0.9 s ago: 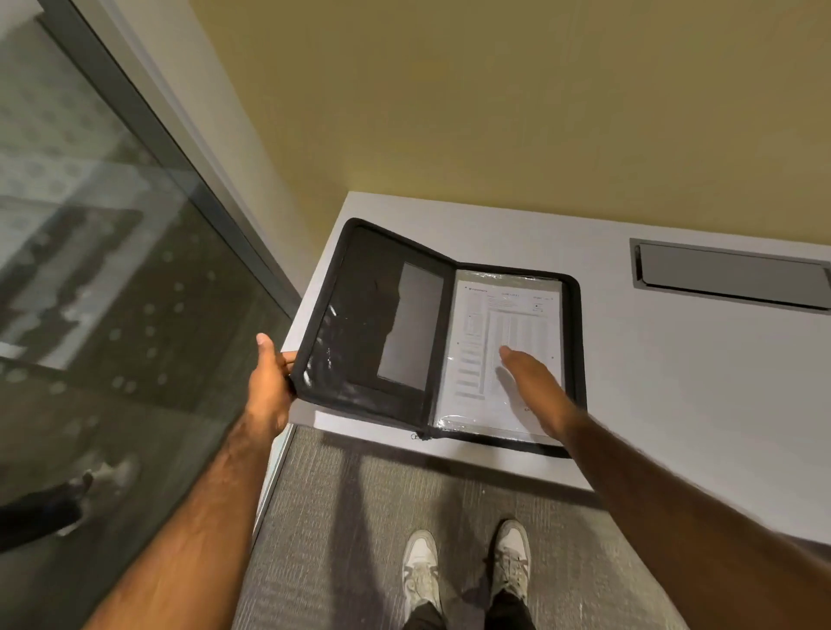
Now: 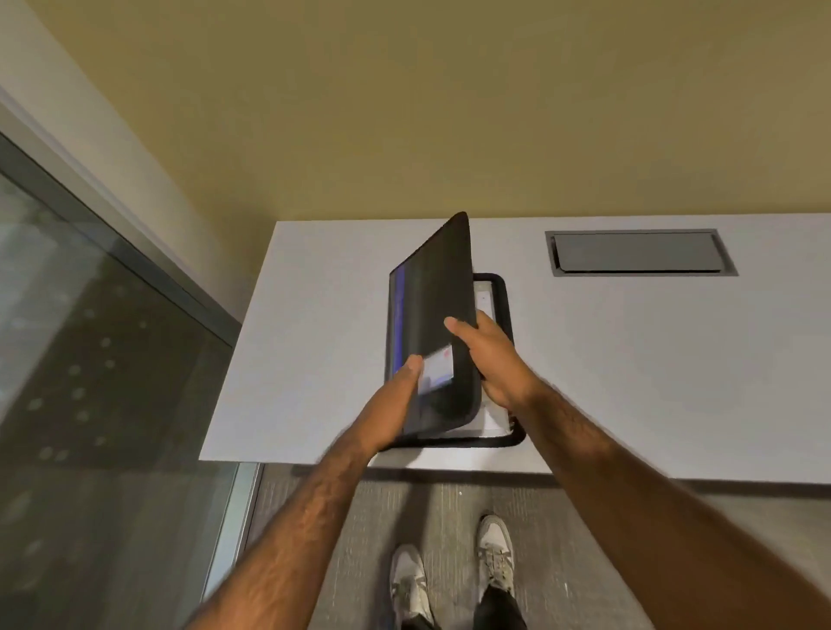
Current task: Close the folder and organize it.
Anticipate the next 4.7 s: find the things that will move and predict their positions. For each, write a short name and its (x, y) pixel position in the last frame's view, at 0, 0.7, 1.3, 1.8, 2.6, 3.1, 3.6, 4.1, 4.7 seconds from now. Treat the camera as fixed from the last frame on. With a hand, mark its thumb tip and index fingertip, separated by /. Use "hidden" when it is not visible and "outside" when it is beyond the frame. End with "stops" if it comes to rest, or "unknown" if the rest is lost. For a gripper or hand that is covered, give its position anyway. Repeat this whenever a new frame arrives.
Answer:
black zip portfolio folder with blue stripe: (441, 335) (454, 359) (454, 359) (451, 359) (450, 361) (450, 360) (452, 357) (456, 352) (468, 345)
left hand: (423, 363)/(433, 366) (369, 452)/(375, 444) (376, 462)/(381, 466) (374, 457)/(380, 459) (366, 452)/(371, 459) (360, 450)/(365, 458) (354, 446)/(361, 455) (361, 441)/(367, 440) (460, 325)/(458, 322)
right hand: (454, 318)/(454, 311) (508, 386)/(515, 377) (377, 472)/(387, 469) (383, 459)/(389, 470) (463, 450)/(468, 451) (526, 446)/(527, 447) (528, 406)/(531, 407) (530, 347)/(531, 347) (532, 326)/(531, 323)

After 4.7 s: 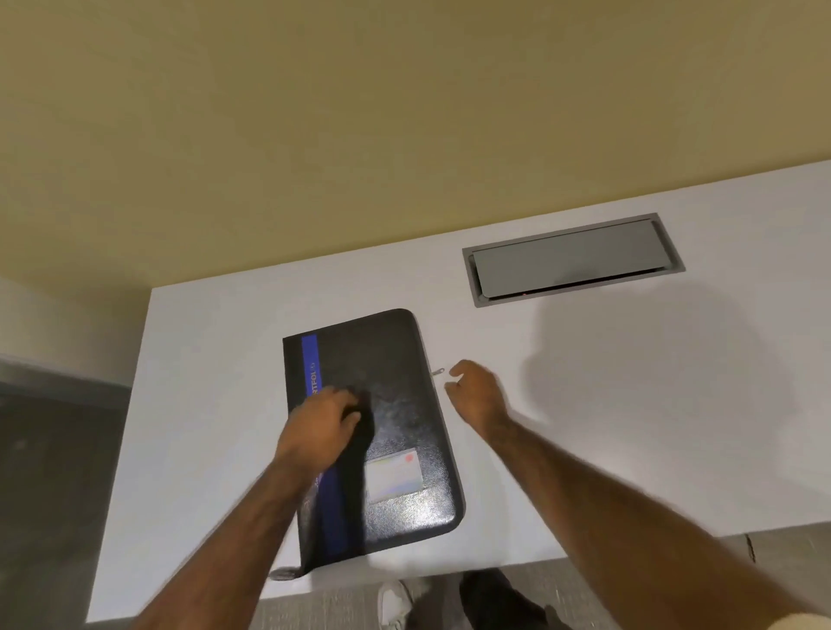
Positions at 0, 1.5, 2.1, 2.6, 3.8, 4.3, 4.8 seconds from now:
black zip portfolio folder with blue stripe: (371, 434) (381, 419) (374, 430) (371, 435) (384, 365) (403, 340) (402, 334)
left hand: (356, 414)/(357, 404) (398, 302)/(392, 293) (317, 325)/(298, 325) (273, 344)/(264, 352) (312, 378)/(318, 364) (333, 347)/(337, 336) (342, 338)/(343, 329)
right hand: (450, 385)/(450, 379) (441, 412)/(440, 416) (442, 422)/(441, 422) (438, 415)/(438, 416) (454, 366)/(454, 356) (470, 336)/(469, 329) (465, 327)/(464, 324)

